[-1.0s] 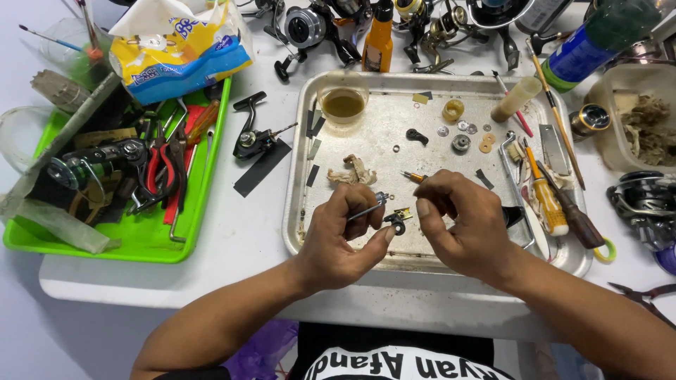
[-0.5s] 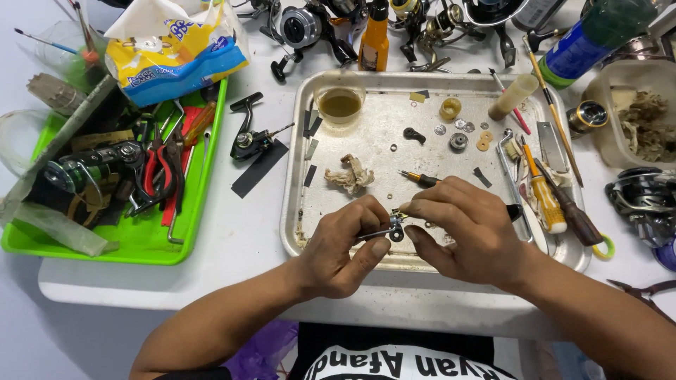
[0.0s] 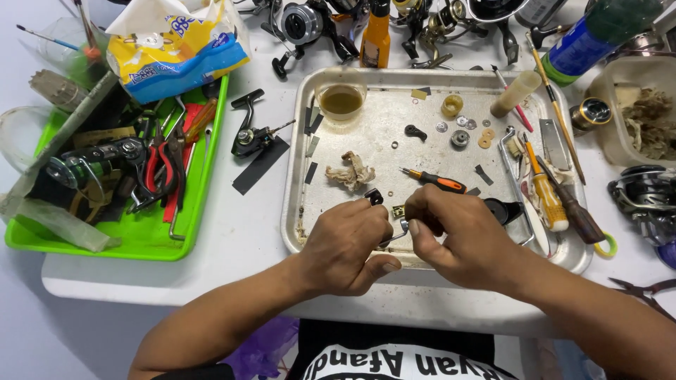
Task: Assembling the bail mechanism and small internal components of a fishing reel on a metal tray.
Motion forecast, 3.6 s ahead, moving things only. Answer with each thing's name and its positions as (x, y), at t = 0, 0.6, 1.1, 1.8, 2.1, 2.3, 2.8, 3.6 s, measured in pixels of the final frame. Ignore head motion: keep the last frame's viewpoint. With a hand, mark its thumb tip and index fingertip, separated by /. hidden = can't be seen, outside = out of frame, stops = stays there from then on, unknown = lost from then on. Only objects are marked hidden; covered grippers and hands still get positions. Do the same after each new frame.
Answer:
silver bail wire with black bail arm: (389, 227) (371, 209) (367, 205) (391, 200) (392, 192) (387, 178) (390, 181) (408, 176)
left hand: (399, 263)/(388, 243) (339, 265)/(355, 233) (322, 246)/(347, 219) (378, 203)/(382, 173) (382, 206)/(376, 220) (369, 188)/(361, 215) (370, 191)/(361, 231) (386, 210)/(398, 191)
right hand: (412, 219)/(408, 220) (391, 224)/(385, 192) (390, 225)/(382, 197) (407, 211)/(406, 217) (407, 226)/(412, 218) (417, 222)/(413, 218) (415, 210)/(425, 164) (414, 195)/(432, 164)

